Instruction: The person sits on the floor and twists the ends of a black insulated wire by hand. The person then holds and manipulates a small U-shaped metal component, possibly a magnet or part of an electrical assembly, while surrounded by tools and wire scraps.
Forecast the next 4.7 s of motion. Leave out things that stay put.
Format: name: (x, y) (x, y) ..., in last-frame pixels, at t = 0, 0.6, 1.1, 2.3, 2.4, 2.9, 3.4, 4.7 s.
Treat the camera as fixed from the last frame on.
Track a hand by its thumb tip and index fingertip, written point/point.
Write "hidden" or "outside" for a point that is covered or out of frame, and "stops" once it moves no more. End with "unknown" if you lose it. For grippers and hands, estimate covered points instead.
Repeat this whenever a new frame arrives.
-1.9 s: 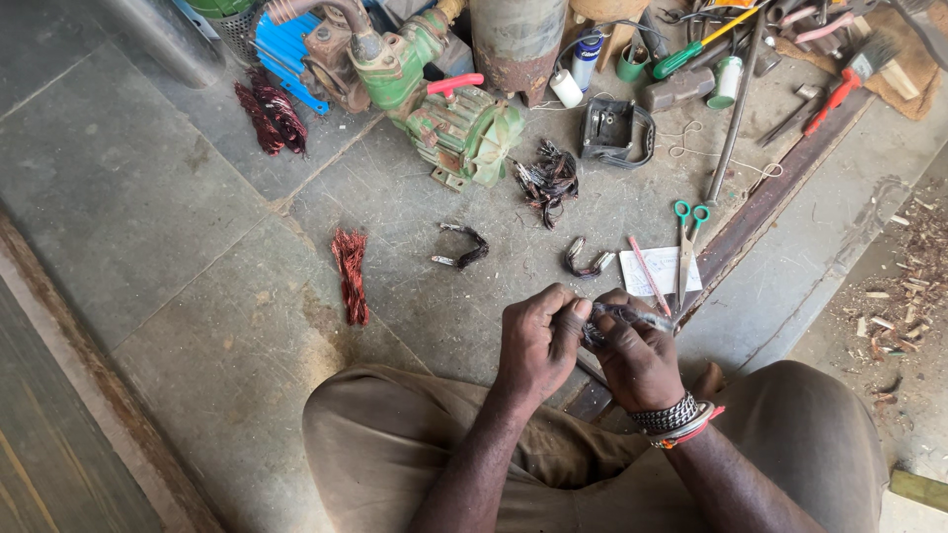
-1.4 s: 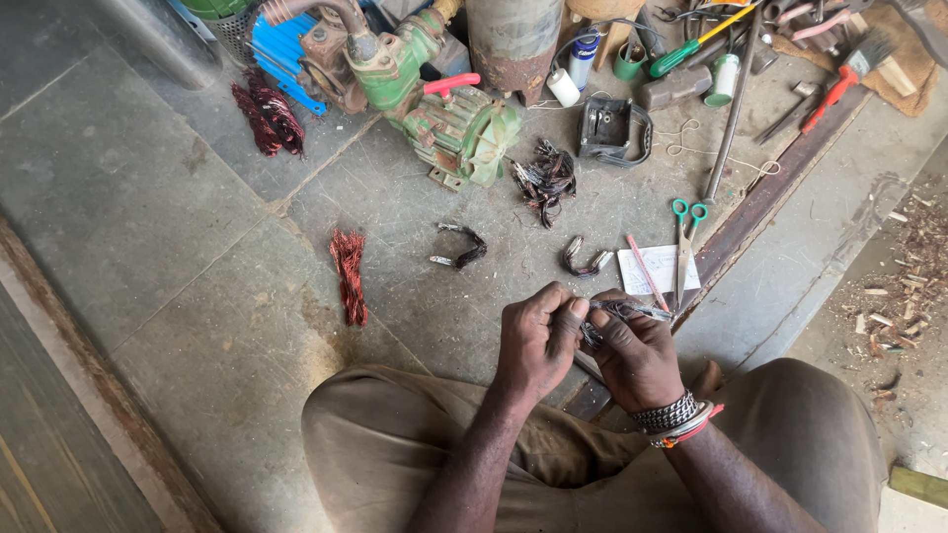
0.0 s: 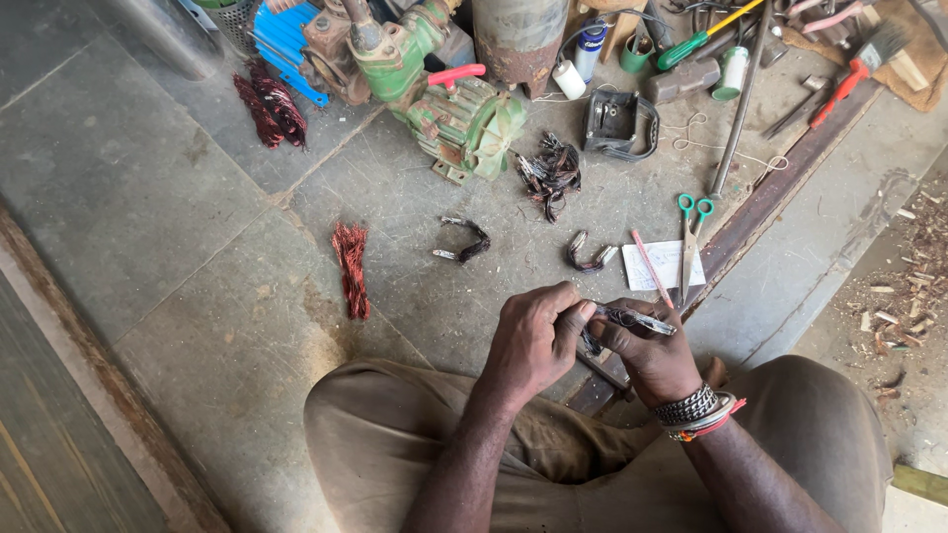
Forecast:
left hand: (593, 301)/(571, 315) (592, 305)/(573, 320) (592, 306)/(590, 320) (596, 316)/(588, 327) (597, 316)/(590, 328) (594, 315)/(586, 330) (592, 312)/(571, 329) (596, 308)/(590, 323)
right hand: (600, 333)/(598, 316) (607, 335)/(601, 318) (616, 335)/(607, 313) (622, 341)/(616, 327) (622, 342)/(621, 338) (630, 347)/(618, 332) (619, 336)/(604, 313) (606, 355)/(611, 339)

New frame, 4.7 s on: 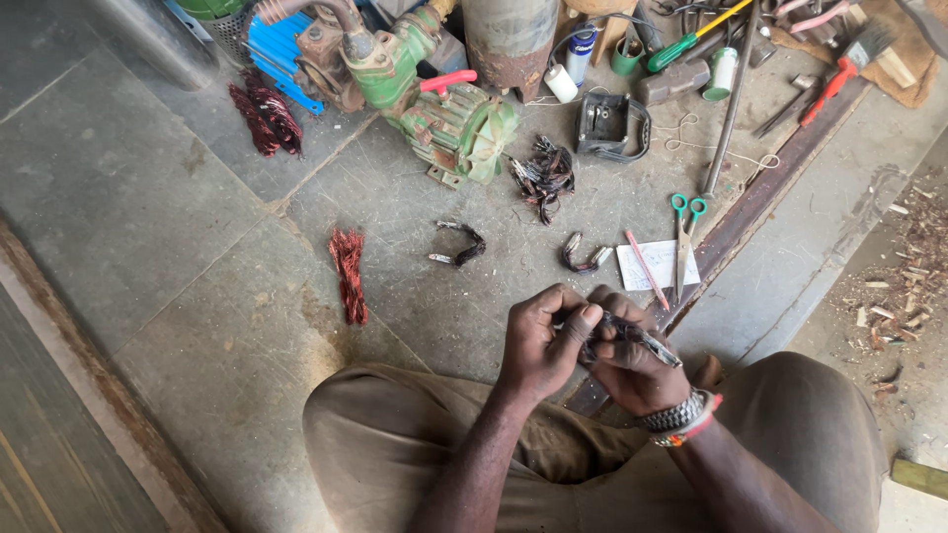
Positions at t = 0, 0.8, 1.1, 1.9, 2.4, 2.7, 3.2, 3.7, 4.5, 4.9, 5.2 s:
dark U-shaped wire coil bundle: (616, 329) (615, 311) (615, 313) (611, 310) (608, 311) (613, 313) (616, 320) (610, 310) (624, 304) stops
left hand: (595, 307)/(589, 322) (589, 301)/(590, 314) (587, 303)/(589, 314) (582, 299)/(585, 313) (576, 295)/(582, 310) (584, 299)/(578, 314) (594, 305)/(594, 322) (586, 296)/(591, 317) (597, 323)/(602, 324) stops
right hand: (605, 353)/(610, 338) (609, 320)/(596, 306) (607, 322)/(593, 304) (610, 315)/(590, 313) (608, 319)/(590, 309) (608, 317)/(596, 302) (624, 327)/(616, 328) (626, 313)/(611, 324) (637, 317)/(622, 309) (617, 320)/(610, 305) (611, 321)/(604, 308)

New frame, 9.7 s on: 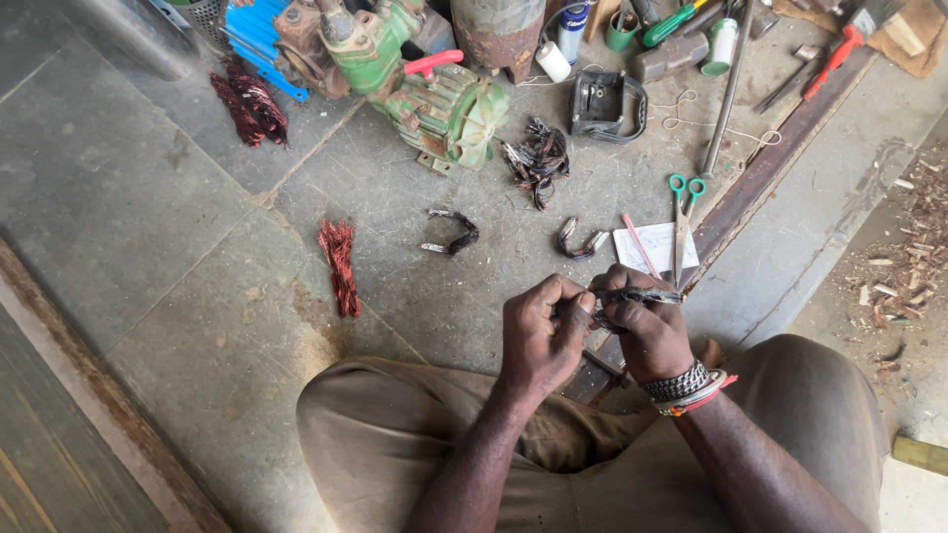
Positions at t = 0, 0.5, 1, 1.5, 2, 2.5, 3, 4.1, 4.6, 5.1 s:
left hand: (586, 292)/(583, 306) (581, 290)/(582, 304) (587, 291)/(590, 299) (576, 305)/(584, 302) (589, 325)/(585, 331) (581, 313)/(585, 314) (583, 314)/(586, 314) (586, 297)/(589, 307) (578, 305)/(574, 311) (578, 307)/(570, 319)
right hand: (614, 312)/(612, 303) (604, 306)/(598, 296) (622, 304)/(601, 302) (622, 297)/(602, 313) (610, 306)/(603, 321) (634, 300)/(622, 306) (609, 324)/(604, 312) (619, 308)/(600, 288) (616, 311)/(599, 306) (610, 307)/(603, 290)

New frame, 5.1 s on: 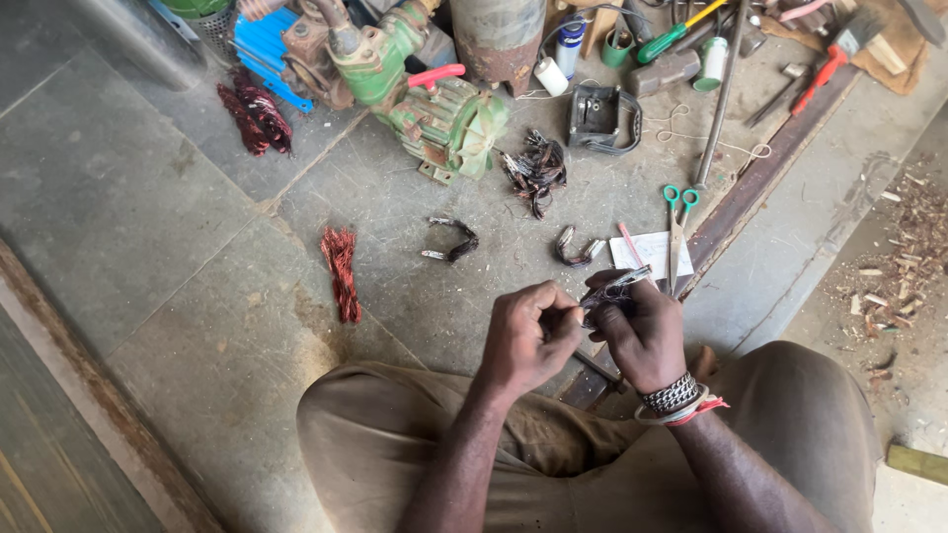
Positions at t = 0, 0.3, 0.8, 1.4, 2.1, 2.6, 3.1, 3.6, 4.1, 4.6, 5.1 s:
dark U-shaped wire coil bundle: (609, 293) (608, 296) (597, 297) (624, 298) (632, 316) (634, 303) (628, 295) (610, 303) (577, 329) (560, 376) (568, 395)
left hand: (576, 307)/(569, 319) (571, 305)/(567, 314) (620, 333)/(606, 343) (585, 311)/(594, 304) (614, 330)/(620, 334) (600, 317)/(604, 317) (607, 321)/(592, 294) (587, 310)/(586, 287) (560, 308)/(563, 296) (579, 369)/(565, 345) (596, 370)/(581, 354)
right hand: (608, 309)/(602, 292) (597, 313)/(590, 323) (595, 321)/(596, 294) (616, 298)/(604, 304) (630, 319)/(599, 306) (630, 307)/(604, 277) (617, 302)/(628, 279) (611, 309)/(606, 288) (599, 364)/(603, 304) (602, 384)/(616, 365) (609, 386)/(619, 367)

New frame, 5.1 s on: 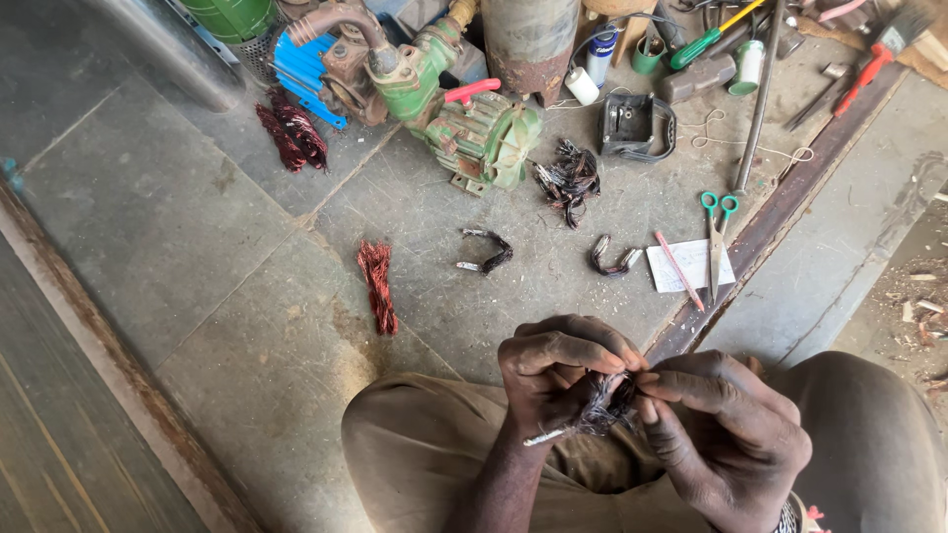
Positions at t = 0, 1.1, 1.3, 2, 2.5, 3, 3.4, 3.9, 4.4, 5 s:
dark U-shaped wire coil bundle: (600, 406) (608, 428) (608, 429) (635, 399) (641, 318) (645, 317) (637, 314) (634, 317) (634, 311) (639, 328)
left hand: (628, 380)/(613, 364) (635, 392)/(615, 392) (634, 395)/(614, 392) (640, 381)/(635, 364) (628, 353)/(629, 359) (637, 343)/(626, 345) (629, 340)/(628, 344) (618, 335)/(622, 344) (624, 330)/(624, 339) (635, 337)/(626, 349)
right hand: (642, 396)/(652, 377) (640, 412)/(641, 401) (635, 407)/(640, 401) (661, 375)/(660, 351) (670, 358)/(681, 341) (660, 360)/(656, 344) (653, 347)/(646, 344) (650, 345)/(641, 341) (648, 351)/(641, 339) (665, 344)/(657, 346)

